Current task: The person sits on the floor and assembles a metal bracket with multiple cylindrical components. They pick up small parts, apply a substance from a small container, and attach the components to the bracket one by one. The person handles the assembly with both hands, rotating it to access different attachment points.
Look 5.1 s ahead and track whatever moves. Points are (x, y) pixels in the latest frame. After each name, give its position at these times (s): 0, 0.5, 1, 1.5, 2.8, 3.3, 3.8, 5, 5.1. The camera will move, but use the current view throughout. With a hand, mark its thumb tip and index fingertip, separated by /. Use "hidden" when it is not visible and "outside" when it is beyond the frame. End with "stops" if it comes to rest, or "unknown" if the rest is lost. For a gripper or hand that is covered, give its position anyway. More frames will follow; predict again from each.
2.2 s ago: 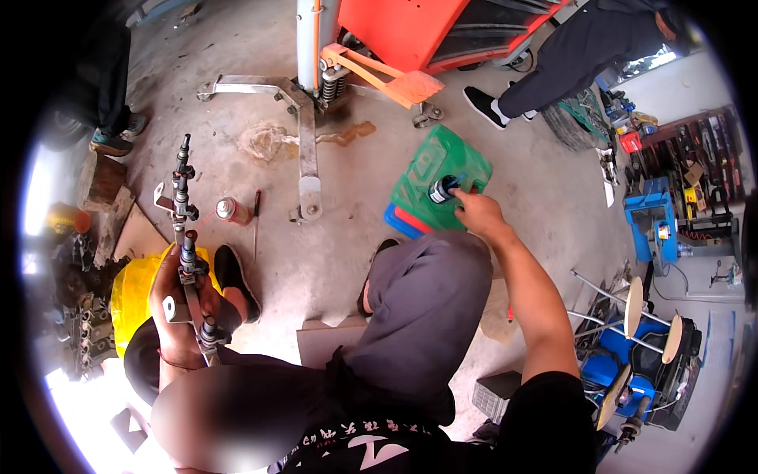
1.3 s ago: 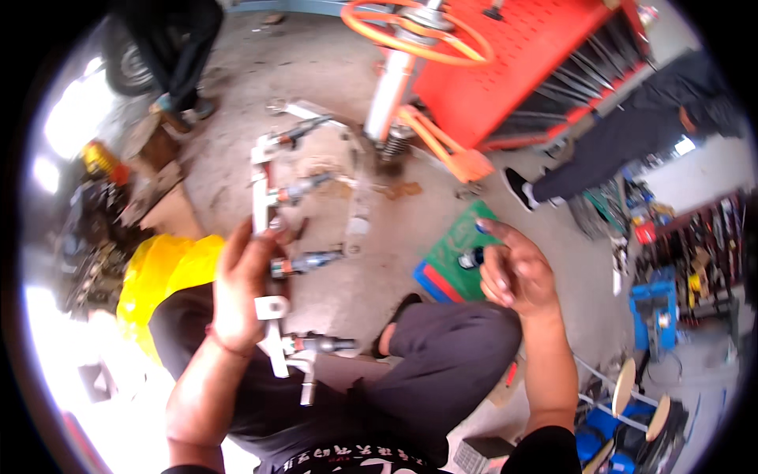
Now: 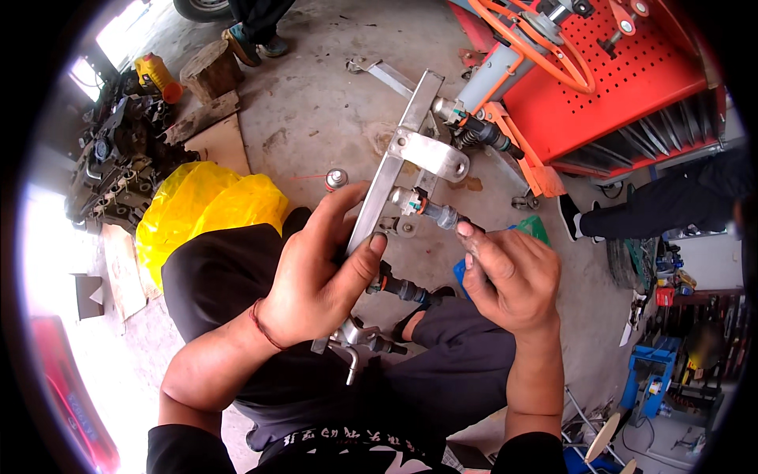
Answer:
metal fuel rail with four injectors: (370, 219) (390, 221) (356, 229) (343, 243) (378, 247) (369, 241) (355, 226) (366, 234) (365, 229)
left hand: (382, 248)/(369, 192) (383, 262)/(374, 197) (379, 229)/(369, 190) (366, 231)/(361, 211) (385, 262)/(381, 215) (379, 252)/(374, 212) (367, 219)/(362, 203) (384, 238)/(379, 201) (384, 237)/(377, 196)
right hand: (477, 253)/(471, 223) (487, 270)/(465, 236) (463, 270)/(462, 236) (454, 246)/(437, 213) (443, 265)/(450, 253) (519, 223)/(484, 236) (527, 286)/(527, 277) (478, 281)/(484, 223) (470, 273)/(473, 219)

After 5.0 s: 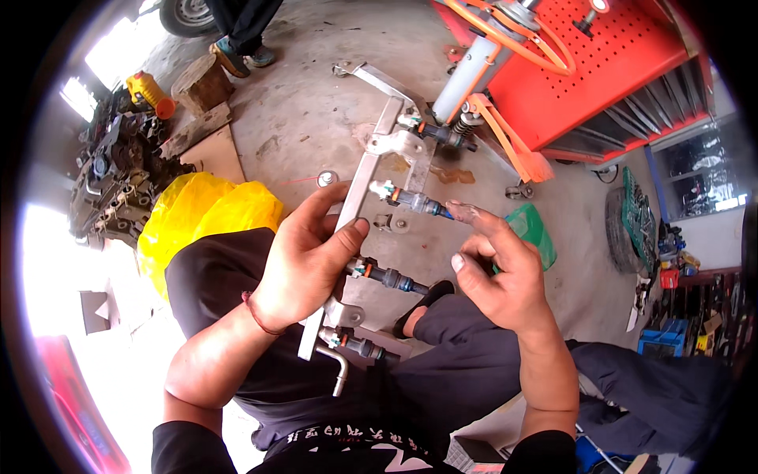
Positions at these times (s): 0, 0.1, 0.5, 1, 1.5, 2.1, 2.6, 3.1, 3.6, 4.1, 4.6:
metal fuel rail with four injectors: (348, 225) (348, 221) (351, 210) (364, 210) (346, 220) (365, 224) (355, 223) (367, 227) (351, 230) (361, 228) (364, 225)
left hand: (365, 227)/(361, 194) (364, 226)/(358, 189) (361, 233)/(350, 182) (370, 240)/(360, 188) (362, 224)/(351, 191) (368, 252)/(366, 193) (370, 237)/(360, 194) (369, 256)/(364, 200) (368, 235)/(359, 200) (368, 256)/(366, 201) (374, 246)/(368, 201)
right hand: (461, 264)/(460, 206) (452, 257)/(449, 202) (443, 244)/(436, 203) (454, 255)/(443, 213) (452, 260)/(438, 217) (502, 264)/(442, 232) (450, 267)/(436, 234) (492, 260)/(442, 241) (450, 274)/(437, 231) (481, 264)/(436, 255) (456, 290)/(455, 237)

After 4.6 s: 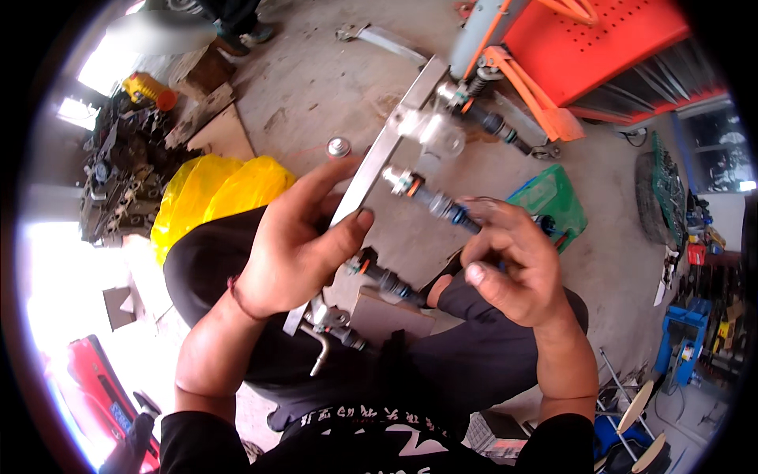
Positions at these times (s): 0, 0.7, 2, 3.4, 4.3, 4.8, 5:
metal fuel rail with four injectors: (358, 196) (307, 189) (308, 199) (309, 181) (305, 187) (303, 192) (299, 190)
left hand: (368, 219)/(362, 167) (321, 164)/(316, 147) (313, 168)/(321, 173) (315, 166)/(313, 154) (305, 164)/(332, 147) (302, 175)/(327, 155) (294, 163)/(321, 158)
right hand: (471, 269)/(468, 205) (420, 319)/(384, 289) (410, 302)/(369, 297) (544, 241)/(546, 226) (355, 353)/(332, 216) (327, 370)/(302, 231) (346, 352)/(311, 236)

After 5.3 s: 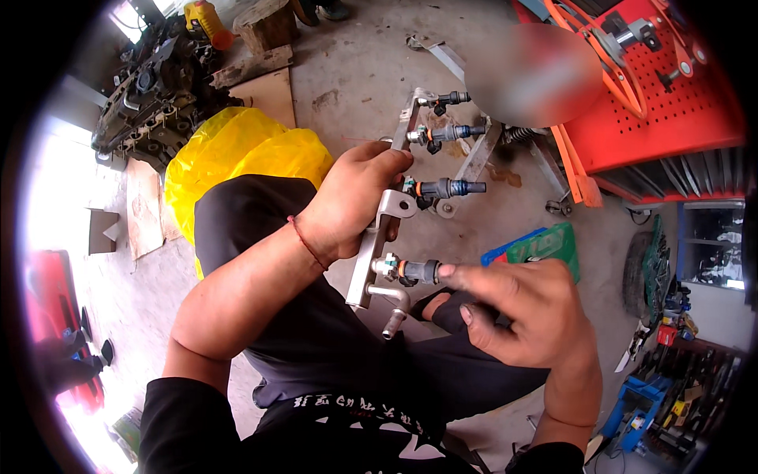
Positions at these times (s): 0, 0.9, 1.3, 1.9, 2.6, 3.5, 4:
metal fuel rail with four injectors: (393, 187) (390, 184) (372, 162) (391, 161) (387, 172) (384, 191) (381, 194)
left hand: (404, 150)/(417, 161) (404, 154)/(409, 168) (391, 130)/(380, 120) (417, 148)/(399, 106) (413, 151)/(396, 126) (408, 163)/(400, 162) (407, 166)/(402, 162)
right hand: (472, 306)/(450, 268) (481, 293)/(467, 255) (476, 302)/(443, 263) (484, 311)/(433, 285) (464, 308)/(443, 285) (460, 309)/(446, 306) (451, 310)/(436, 308)

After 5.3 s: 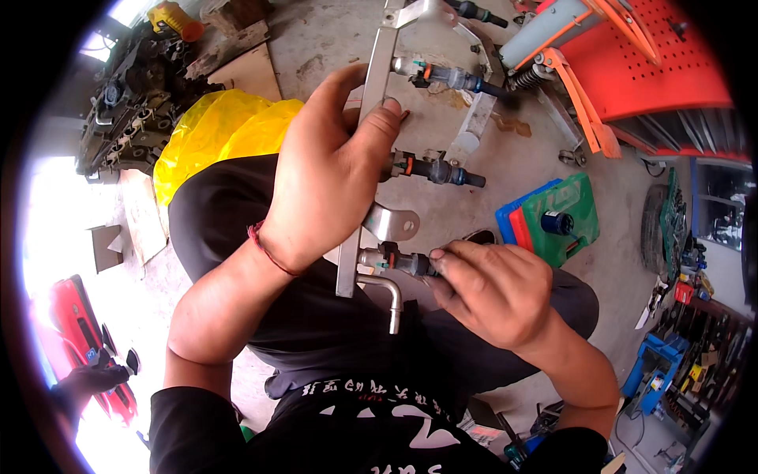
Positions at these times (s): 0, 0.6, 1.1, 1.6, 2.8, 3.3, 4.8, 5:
metal fuel rail with four injectors: (370, 130) (349, 125) (373, 125) (408, 128) (428, 133) (436, 130) (435, 208) (429, 205)
left hand: (398, 110)/(376, 83) (374, 84)/(373, 76) (390, 100)/(386, 109) (424, 114)/(418, 110) (449, 142)/(430, 97) (436, 181)/(424, 103) (461, 164)/(484, 179) (454, 164)/(474, 174)
right hand: (445, 275)/(448, 255) (523, 270)/(491, 242) (573, 242)/(576, 225) (556, 242)/(556, 232) (619, 202)/(639, 155) (626, 226)/(647, 132) (526, 185)/(532, 113) (534, 201)/(554, 116)

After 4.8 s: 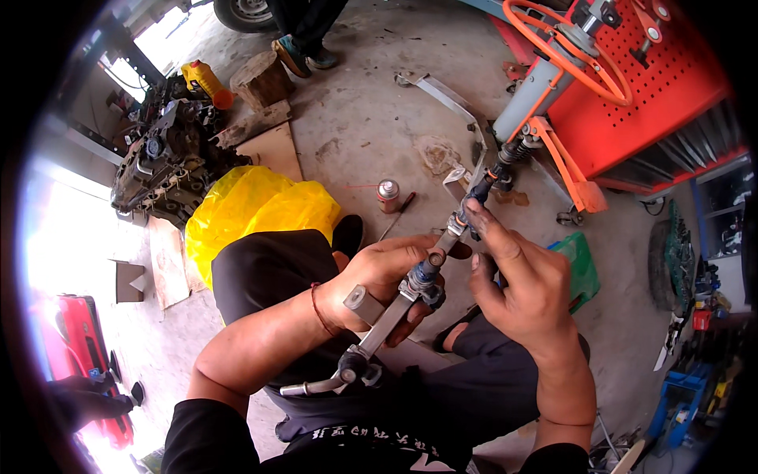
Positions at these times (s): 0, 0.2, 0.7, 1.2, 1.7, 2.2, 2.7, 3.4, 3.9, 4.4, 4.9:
metal fuel rail with four injectors: (417, 280) (414, 278) (407, 249) (413, 229) (421, 227) (426, 229) (417, 232) (412, 238) (437, 231) stops
left hand: (433, 245)/(457, 255) (429, 245)/(451, 251) (421, 238)/(426, 225) (419, 253)/(411, 198) (420, 256)/(417, 196) (418, 262)/(422, 197) (420, 257)/(420, 200) (417, 258)/(420, 221) (426, 262)/(433, 200) (433, 267)/(435, 211) (422, 259)/(428, 196)
right hand: (487, 256)/(473, 203) (490, 268)/(492, 201) (576, 236)/(572, 175) (545, 244)/(556, 180) (533, 241)/(546, 184) (543, 242)/(542, 200) (554, 251)/(569, 191) (533, 218)/(529, 181) (561, 212)/(536, 208) (549, 212)/(573, 200) (556, 222)/(538, 209)

